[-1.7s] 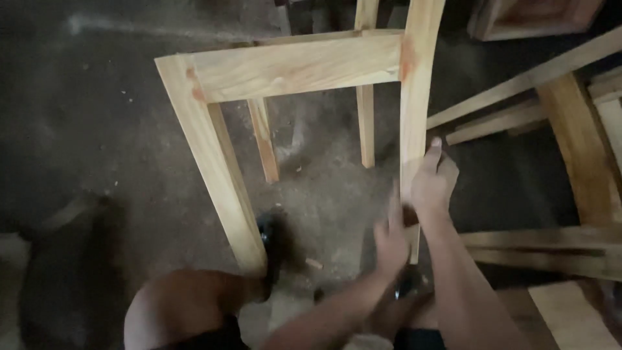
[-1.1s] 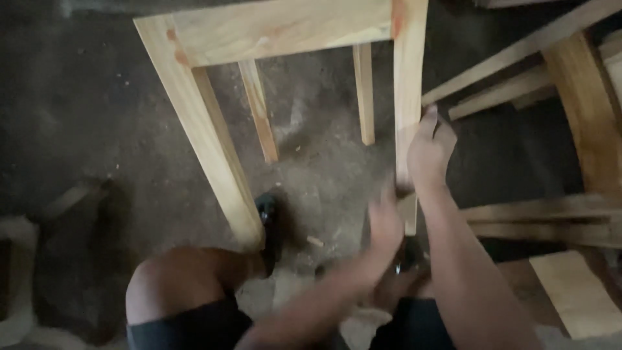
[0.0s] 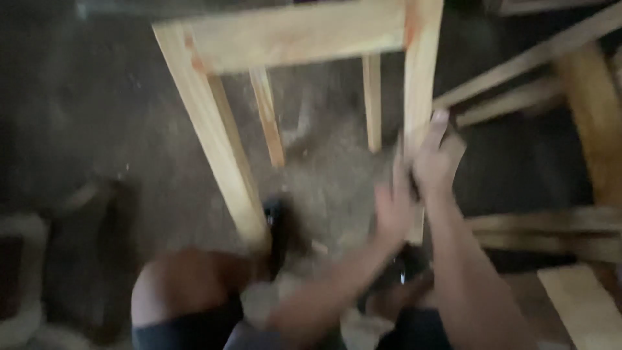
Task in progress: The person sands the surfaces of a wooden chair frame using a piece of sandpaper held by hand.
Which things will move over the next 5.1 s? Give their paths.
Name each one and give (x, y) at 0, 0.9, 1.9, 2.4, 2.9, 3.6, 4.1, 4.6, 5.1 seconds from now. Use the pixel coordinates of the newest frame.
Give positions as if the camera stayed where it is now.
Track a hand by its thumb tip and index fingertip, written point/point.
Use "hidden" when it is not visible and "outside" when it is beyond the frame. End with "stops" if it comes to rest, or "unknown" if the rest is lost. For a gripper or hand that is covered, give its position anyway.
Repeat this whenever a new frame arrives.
light wooden chair frame: (311, 35) (309, 49) (300, 60) (320, 68) (313, 63) (320, 82) (326, 163) (330, 147) (328, 139)
folded piece of sandpaper: (405, 175) (395, 220) (398, 60) (356, 164) (352, 197) (459, 173) (478, 98) outside outside
left hand: (404, 169)/(414, 193) (392, 204)/(406, 194) (424, 75)/(423, 30) (339, 166)/(342, 172) (351, 206)/(352, 198) (372, 66)/(346, 71) (381, 175)/(357, 155) (383, 128)/(359, 133) (381, 123)/(360, 125)
right hand: (441, 115)/(420, 136) (434, 121)/(421, 126) (430, 131)/(422, 141) (422, 159)/(437, 140) (355, 200)/(352, 188) (453, 173)/(457, 153) (461, 105)/(493, 62) outside outside

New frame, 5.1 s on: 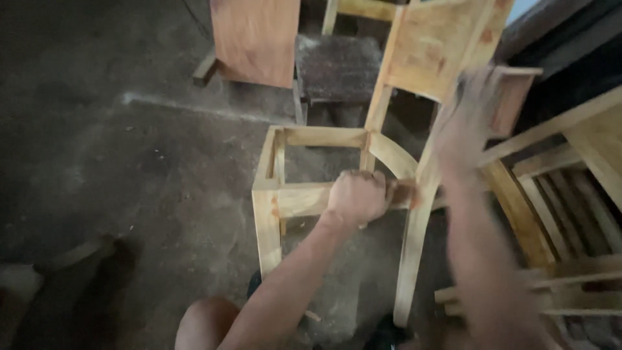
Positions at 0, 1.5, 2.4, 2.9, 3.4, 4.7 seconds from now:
folded piece of sandpaper: (465, 97) (439, 190) (458, 133) (436, 177) (429, 192) (465, 109)
right hand: (448, 102)/(475, 72) (441, 202)/(432, 184) (454, 152)/(448, 136) (436, 187)/(427, 172) (438, 200)/(427, 197) (462, 137)/(459, 118)

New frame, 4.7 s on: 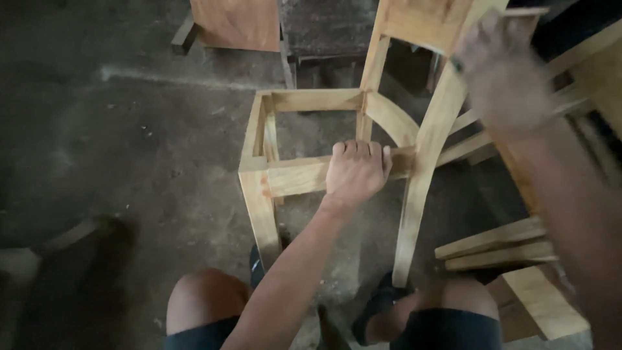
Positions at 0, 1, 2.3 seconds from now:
light wooden chair frame: (342, 169) (351, 172) (342, 155)
folded piece of sandpaper: (468, 53) hidden (421, 184)
left hand: (388, 147)/(373, 156) (397, 152)/(381, 158) (385, 137)/(370, 142)

